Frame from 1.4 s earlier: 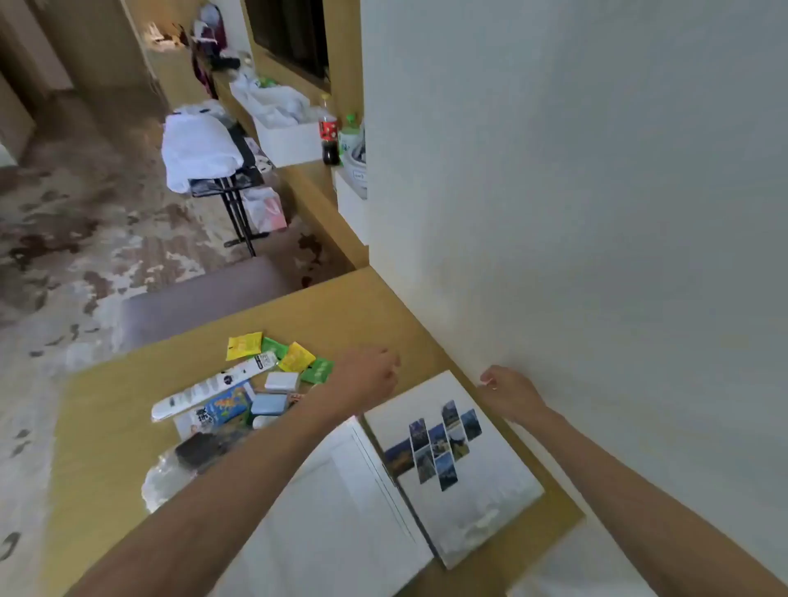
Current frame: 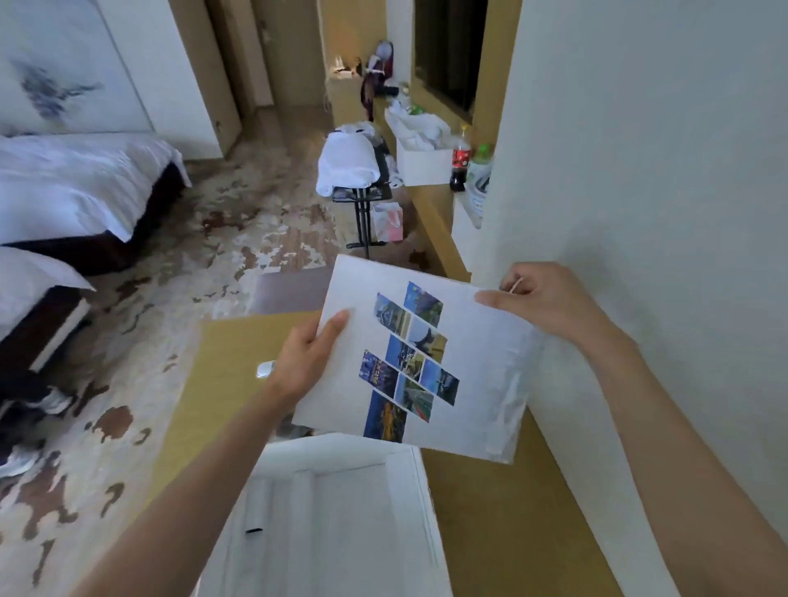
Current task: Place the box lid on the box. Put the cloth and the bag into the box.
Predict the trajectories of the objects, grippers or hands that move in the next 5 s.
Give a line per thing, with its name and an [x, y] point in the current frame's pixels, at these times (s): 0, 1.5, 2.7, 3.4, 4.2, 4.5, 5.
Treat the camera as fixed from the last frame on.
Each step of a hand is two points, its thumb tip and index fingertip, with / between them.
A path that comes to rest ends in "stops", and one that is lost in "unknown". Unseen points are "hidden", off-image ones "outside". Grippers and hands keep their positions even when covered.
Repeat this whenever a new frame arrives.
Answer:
white lid with photo collage: [416, 359] [319, 558] [328, 545] stops
cream cloth pouch: [245, 431] [245, 431] [257, 436] [263, 425] [184, 448] [162, 507] [199, 487]
black adapter in clear bag: [278, 415] [278, 415] [276, 412] [300, 397] [275, 463] [284, 595] outside
left hand: [344, 312]/[351, 336] [245, 502]/[254, 488] [250, 441]/[230, 442] [248, 423]/[242, 421] [165, 463]/[173, 463] [143, 524]/[153, 518] [174, 508]/[182, 502]
right hand: [478, 292]/[504, 301] [376, 497]/[361, 464] [256, 425]/[278, 409] [281, 396]/[294, 379] [271, 485]/[259, 449] outside/[259, 590] outside/[260, 556]

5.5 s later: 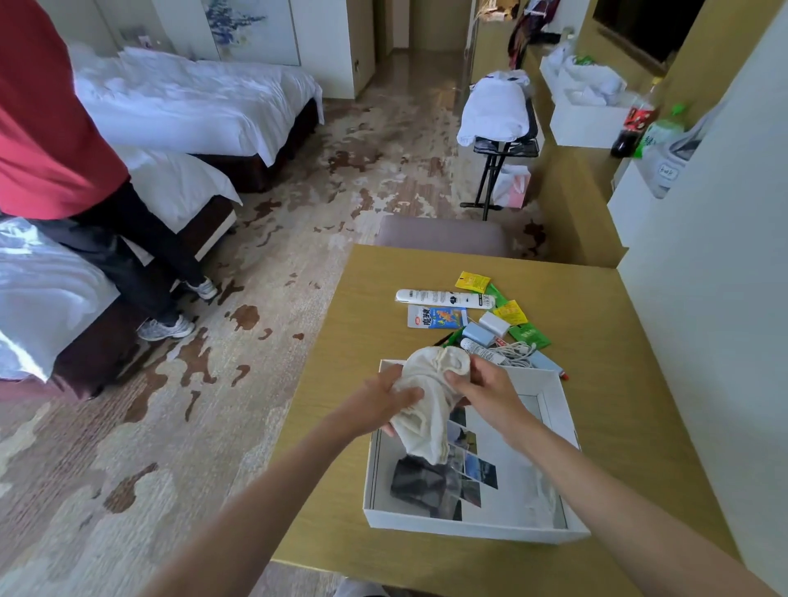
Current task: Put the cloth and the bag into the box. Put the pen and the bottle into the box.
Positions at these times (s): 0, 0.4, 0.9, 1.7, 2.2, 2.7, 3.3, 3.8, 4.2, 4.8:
cream cloth pouch: [433, 384] [498, 381] [486, 400] [405, 398] [415, 400] stops
cream cloth pouch: [419, 431] [441, 391] [425, 400] hidden hidden hidden hidden hidden hidden hidden
green pen: [442, 348] [442, 348] [442, 348] [442, 348] [442, 348] [453, 334] [450, 333] [482, 343] [503, 431] [510, 455]
white tube with black cap: [480, 350] [480, 350] [480, 350] [480, 350] [480, 350] [469, 341] [473, 326] [556, 345] [547, 390] [553, 414]
left hand: [420, 389]/[415, 385] [424, 379]/[419, 374] [406, 433]/[436, 410] [376, 390]/[376, 372] [416, 337]/[423, 337] [443, 345]/[444, 340] [453, 339]/[439, 342] [467, 348]/[469, 349] [484, 426]/[494, 418] [484, 445]/[499, 439]
right hand: [446, 371]/[445, 364] [509, 382]/[510, 376] [501, 396]/[501, 397] [409, 391]/[424, 396] [502, 338]/[497, 341] [474, 346]/[477, 339] [477, 335]/[491, 338] [548, 325]/[533, 342] [543, 394]/[550, 410] [549, 420]/[549, 417]

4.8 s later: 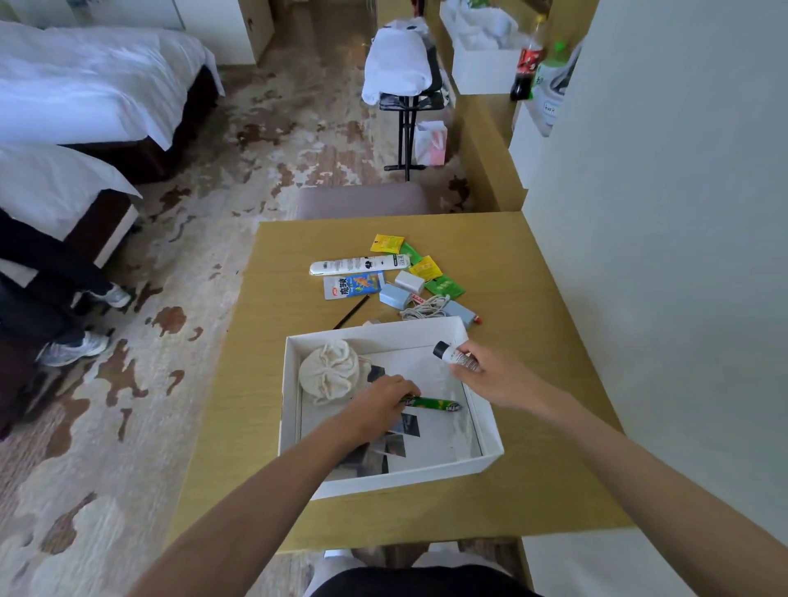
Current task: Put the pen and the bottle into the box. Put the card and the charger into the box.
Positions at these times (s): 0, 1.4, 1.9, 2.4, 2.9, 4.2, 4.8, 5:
green pen: [428, 402] [409, 407] stops
white tube with black cap: [457, 357] [415, 354] stops
thin black pen: [352, 311] [352, 311] [345, 313] [342, 258] [396, 383] [390, 418] stops
white earbud case: [372, 319] [372, 319] [371, 324] [372, 290] [435, 326] [408, 382] stops
left hand: [401, 399]/[416, 390] [342, 306]/[344, 305] [348, 305]/[342, 308] [331, 268]/[335, 267] [380, 379]/[390, 374] [368, 340]/[373, 342] [345, 296]/[347, 285] [348, 293]/[352, 275]
right hand: [451, 363]/[454, 360] [398, 289]/[394, 285] [361, 321]/[380, 310] [363, 291]/[374, 272] [429, 308]/[414, 310] [415, 316]/[408, 310] [391, 297]/[394, 282] [389, 297]/[395, 284]

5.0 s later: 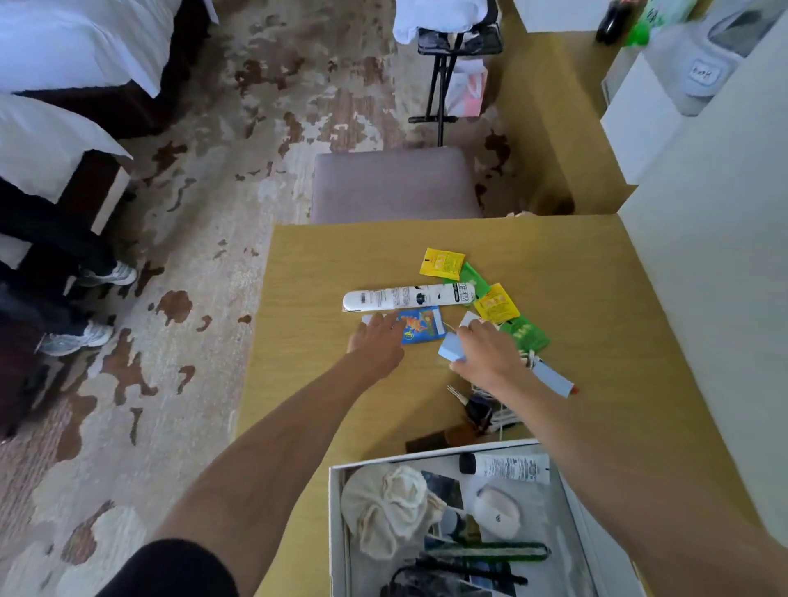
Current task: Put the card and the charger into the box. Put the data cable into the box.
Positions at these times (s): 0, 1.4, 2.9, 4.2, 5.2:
blue snack packet: [411, 325] [456, 511] [516, 562] [495, 574] [495, 574]
light blue charger block: [452, 347] [567, 491] outside stops
large coiled white cable: [509, 372] [509, 372] [509, 372] [493, 379] [607, 359]
left hand: [397, 345]/[401, 315] [444, 508]/[434, 502] [512, 564]/[510, 529] [443, 370]/[451, 369] [504, 362]/[497, 344]
right hand: [455, 356]/[461, 334] [565, 497]/[548, 473] [586, 548]/[570, 541] [513, 390]/[511, 382] [611, 364]/[592, 361]

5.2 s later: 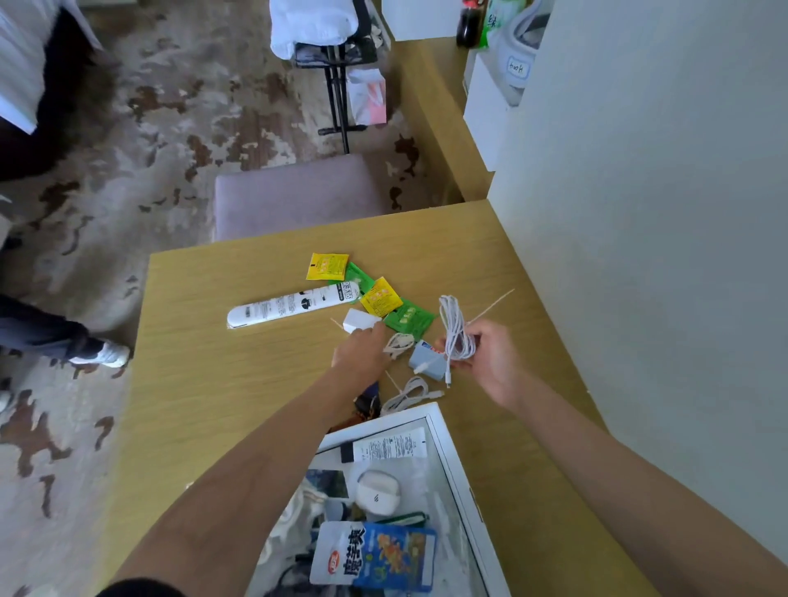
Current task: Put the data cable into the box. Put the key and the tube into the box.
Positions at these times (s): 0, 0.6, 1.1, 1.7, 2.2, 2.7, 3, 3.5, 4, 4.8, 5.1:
large coiled white cable: [454, 330] [423, 340] [341, 481] [362, 464] [362, 481] [376, 484] stops
small coiled white cable: [396, 345] [293, 359] [226, 526] [287, 501] [317, 493] [395, 457] [413, 451] [400, 458] stops
bunch of keys: [368, 400] [368, 400] [368, 400] [368, 400] [368, 400] [368, 400] [368, 400] [368, 400] [368, 400] [340, 379] [284, 361]
small red toothpaste tube: [377, 345] [377, 345] [377, 345] [377, 345] [377, 345] [377, 345] [377, 345] [377, 345] [377, 345] [382, 322] [390, 336]
left hand: [385, 351]/[379, 335] [291, 394]/[303, 360] [214, 546]/[239, 542] [272, 535]/[273, 507] [302, 523]/[304, 481] [389, 473]/[384, 438] [403, 464]/[405, 439] [356, 456]/[361, 440] [310, 380]/[321, 377] [339, 367]/[343, 371] [277, 354]/[281, 366]
right hand: [461, 334]/[446, 334] [426, 321]/[397, 329] [334, 505]/[377, 502] [365, 486]/[373, 434] [355, 495]/[357, 471] [453, 471]/[446, 461] [454, 463]/[449, 453] [454, 402]/[441, 398] [404, 351]/[405, 357] [380, 334]/[379, 326] [386, 355]/[381, 350]

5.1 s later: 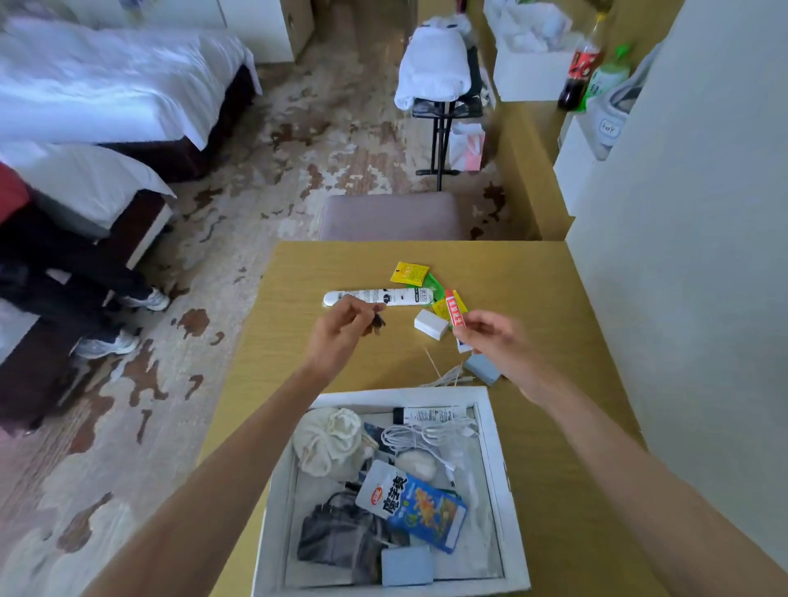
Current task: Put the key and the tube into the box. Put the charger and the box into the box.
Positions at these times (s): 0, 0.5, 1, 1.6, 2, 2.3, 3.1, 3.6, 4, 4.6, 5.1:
bunch of keys: [373, 320] [347, 428] [388, 431] [376, 464] [368, 457] stops
small red toothpaste tube: [457, 319] [417, 423] [432, 452] [445, 482] stops
white charger block: [431, 324] [431, 324] [431, 324] [431, 324] [431, 324] [431, 324] [434, 325] [385, 394] [378, 514] [396, 535] [414, 566]
light blue charger block: [483, 368] [483, 368] [483, 368] [483, 368] [483, 368] [484, 364] [489, 345] [460, 423] [462, 554] [449, 567] [460, 567]
left hand: [369, 314]/[371, 321] [340, 416]/[343, 424] [375, 446]/[371, 447] [362, 446]/[376, 427] [381, 373]/[388, 359] [393, 349]/[403, 341] [434, 330]/[432, 310] [403, 408]/[384, 380] [398, 533]/[382, 492] [407, 563]/[407, 512] [431, 565]/[423, 534]
right hand: [453, 329]/[449, 323] [414, 447]/[413, 447] [427, 479]/[431, 472] [452, 474]/[446, 459] [509, 370]/[500, 355] [491, 375]/[491, 357] [482, 354]/[493, 344] [462, 452]/[465, 421] [475, 578]/[467, 534] [477, 545]/[463, 549] [462, 500]/[462, 498]

